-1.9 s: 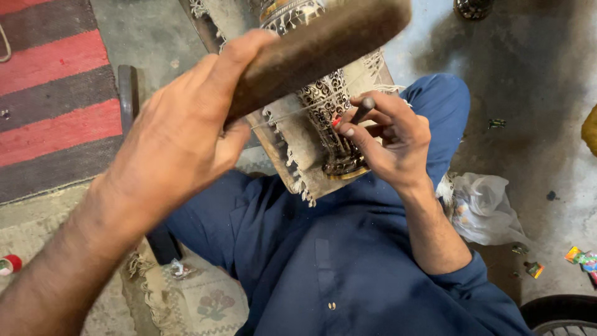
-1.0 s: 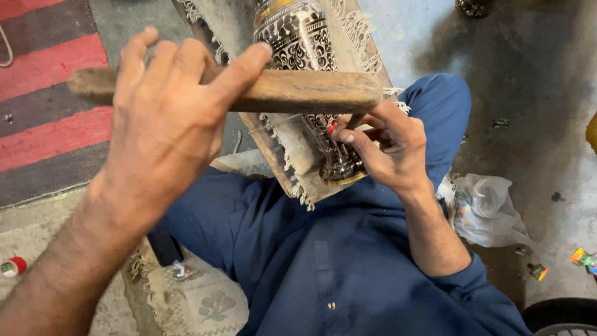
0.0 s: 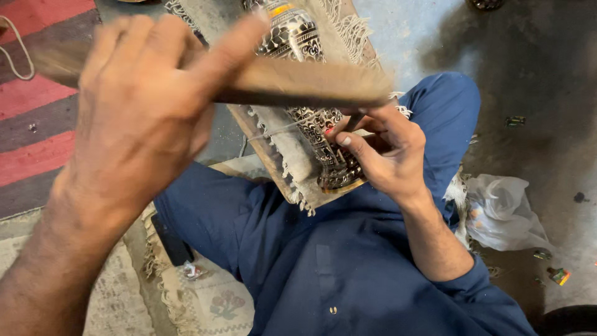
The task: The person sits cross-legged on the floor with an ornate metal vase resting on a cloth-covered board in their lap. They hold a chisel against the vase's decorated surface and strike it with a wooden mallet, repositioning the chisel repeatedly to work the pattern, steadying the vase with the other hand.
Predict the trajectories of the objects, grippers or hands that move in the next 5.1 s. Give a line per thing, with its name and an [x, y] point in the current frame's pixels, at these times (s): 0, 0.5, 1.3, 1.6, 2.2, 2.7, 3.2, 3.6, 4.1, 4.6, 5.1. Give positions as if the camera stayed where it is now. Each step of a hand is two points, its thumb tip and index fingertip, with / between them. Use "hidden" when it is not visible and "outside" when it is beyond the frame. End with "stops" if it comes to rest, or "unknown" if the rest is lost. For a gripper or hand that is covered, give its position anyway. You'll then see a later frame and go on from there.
wooden mallet stick: [219, 77] [258, 81] [231, 88] [264, 58] [259, 50] [224, 62] [208, 120] [230, 150] [221, 171] [222, 165] [215, 161]
metal chisel: [352, 124] [360, 119] [355, 124] [354, 124] [354, 123] [356, 117] [413, 78] [418, 89] [444, 86] [343, 127] [325, 140]
ornate engraved metal vase: [303, 107] [303, 107] [303, 107] [303, 107] [303, 107] [303, 107] [303, 107] [303, 107] [295, 70] [290, 77] [290, 77]
left hand: [211, 84]/[258, 19] [220, 124]/[235, 55] [227, 94]/[274, 35] [228, 101]/[266, 35] [220, 90]/[266, 19] [227, 64]/[282, 26] [214, 159]/[203, 121] [246, 162]/[225, 121] [389, 167]/[391, 163] [242, 158]/[215, 135] [221, 189]/[199, 160]
right hand: [344, 137]/[350, 107] [350, 135]/[355, 102] [346, 138]/[348, 109] [346, 138]/[348, 109] [346, 139]/[346, 108] [346, 134]/[349, 105] [410, 86]/[417, 60] [406, 95]/[425, 69] [432, 91]/[457, 60] [337, 143]/[336, 107] [327, 148]/[320, 134]

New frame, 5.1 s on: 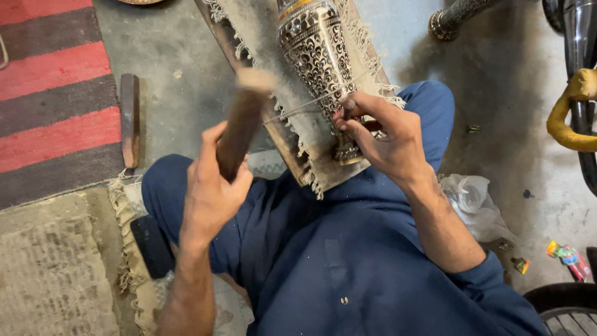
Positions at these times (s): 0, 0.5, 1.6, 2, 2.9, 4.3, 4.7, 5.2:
wooden mallet stick: [238, 135] [259, 115] [245, 107] [238, 101] [267, 94] [277, 62] [258, 69] [256, 70]
metal chisel: [347, 113] [348, 110] [347, 113] [351, 107] [361, 102] [359, 106] [362, 102] [371, 97]
left hand: [244, 162]/[228, 128] [241, 144]/[252, 84] [226, 122]/[245, 77] [221, 106]/[251, 60] [251, 128]/[258, 67] [247, 92]/[279, 25] [248, 81]/[285, 17] [243, 77]/[288, 21]
right hand: [347, 123]/[345, 107] [345, 120]/[349, 95] [347, 121]/[344, 93] [351, 118]/[351, 94] [353, 116]/[364, 89] [352, 119]/[357, 91] [353, 117]/[359, 86] [364, 107]/[374, 79]

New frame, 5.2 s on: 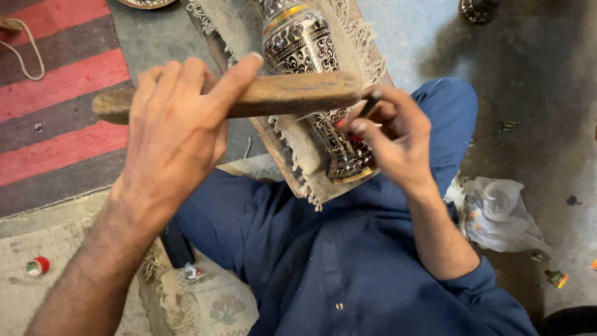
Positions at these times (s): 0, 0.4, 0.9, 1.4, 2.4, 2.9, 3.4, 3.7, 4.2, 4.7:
wooden mallet stick: [231, 97] [271, 72] [270, 83] [266, 79] [257, 68] [281, 66] [297, 48] [282, 53] [287, 47] [269, 53]
left hand: [219, 106]/[253, 52] [247, 114]/[261, 38] [243, 107]/[281, 37] [242, 84]/[285, 35] [243, 73]/[294, 23] [251, 102]/[283, 30] [262, 93]/[300, 16] [261, 80]/[300, 8] [255, 66]/[301, 12] [257, 69]/[309, 10]
right hand: [356, 122]/[367, 93] [355, 129]/[364, 100] [352, 132]/[361, 106] [353, 131]/[360, 106] [355, 131]/[361, 101] [357, 127]/[361, 95] [356, 128]/[361, 97] [357, 128]/[360, 97] [356, 130]/[357, 101] [357, 127]/[357, 108]

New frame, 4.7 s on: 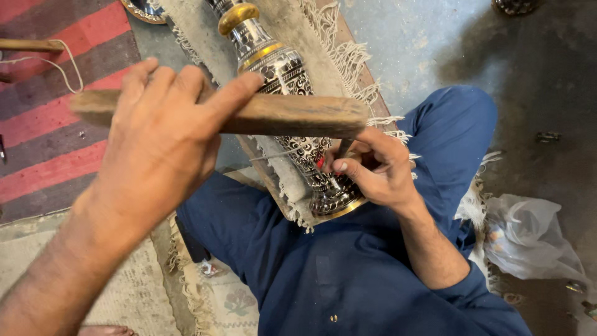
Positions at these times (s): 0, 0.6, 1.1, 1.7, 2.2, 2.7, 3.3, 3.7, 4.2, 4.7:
wooden mallet stick: [222, 113] [259, 77] [198, 114] [230, 171] [219, 194] [219, 194] [214, 186] [196, 197] [198, 196] [204, 188]
metal chisel: [343, 148] [348, 140] [371, 120] [407, 134] [445, 126] [337, 162] [309, 167] stops
ornate engraved metal vase: [285, 98] [285, 98] [285, 98] [285, 98] [291, 100] [284, 111] stops
left hand: [213, 128]/[254, 73] [224, 123]/[249, 47] [191, 135]/[220, 77] [240, 186]/[219, 147] [384, 190]/[385, 185] [257, 189]/[237, 178] [223, 208]/[200, 180] [198, 202]/[175, 175] [189, 193]/[179, 176] [194, 192]/[173, 168]
right hand: [336, 163]/[336, 145] [338, 158]/[344, 126] [364, 130]/[371, 101] [397, 145]/[414, 110] [436, 129]/[459, 104] [330, 173]/[332, 146] [312, 175]/[304, 156] stops

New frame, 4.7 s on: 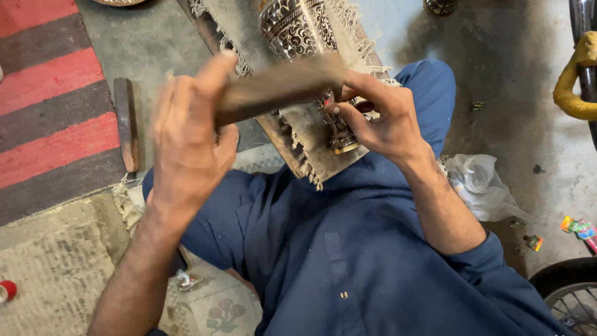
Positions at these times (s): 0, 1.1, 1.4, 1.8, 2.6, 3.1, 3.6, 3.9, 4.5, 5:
wooden mallet stick: [247, 99] [245, 92] [242, 71] [283, 40] [267, 49] [247, 47] [246, 42] [274, 34] [276, 27] [277, 24]
metal chisel: [337, 95] [355, 75] [353, 83] [352, 87] [351, 89] [355, 84] [354, 85] [360, 82] stops
left hand: [225, 116]/[229, 59] [228, 116]/[235, 63] [259, 106]/[241, 75] [235, 85]/[272, 8] [233, 65]/[270, 10] [230, 52]/outside [226, 49]/outside [248, 79]/[255, 10] [256, 51]/outside [253, 35]/outside
right hand: [336, 106]/[334, 76] [347, 95]/[349, 62] [347, 100]/[355, 69] [344, 102]/[355, 72] [348, 101]/[351, 72] [348, 98]/[352, 64] [349, 100]/[355, 66] stops

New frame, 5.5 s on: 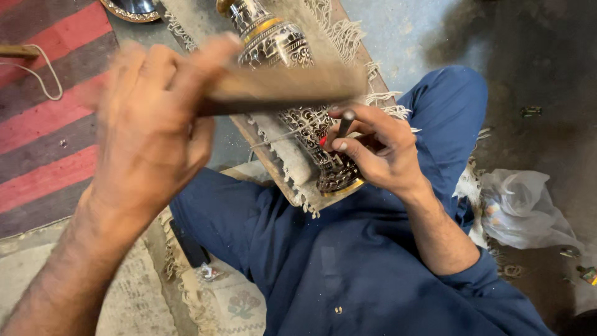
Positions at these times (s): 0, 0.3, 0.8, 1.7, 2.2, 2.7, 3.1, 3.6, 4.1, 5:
wooden mallet stick: [219, 91] [242, 61] [207, 93] [265, 69] [241, 79] [237, 72] [237, 68] [235, 68] [199, 203] [240, 180]
metal chisel: [343, 128] [348, 120] [357, 109] [355, 120] [354, 120] [353, 121] [357, 114] [353, 113] [363, 102] [283, 141]
left hand: [204, 111]/[227, 50] [214, 114]/[221, 28] [195, 111]/[232, 51] [232, 107]/[264, 33] [224, 91]/[264, 35] [232, 88]/[269, 26] [222, 77]/[270, 21] [230, 76]/[276, 14] [230, 213]/[210, 195] [255, 210]/[230, 184]
right hand: [339, 141]/[336, 113] [341, 137]/[348, 105] [347, 127]/[350, 99] [344, 137]/[350, 104] [346, 137]/[348, 106] [347, 135]/[347, 104] [351, 130]/[357, 95] [349, 130]/[346, 101] [364, 119]/[353, 87] [299, 158]/[275, 132]

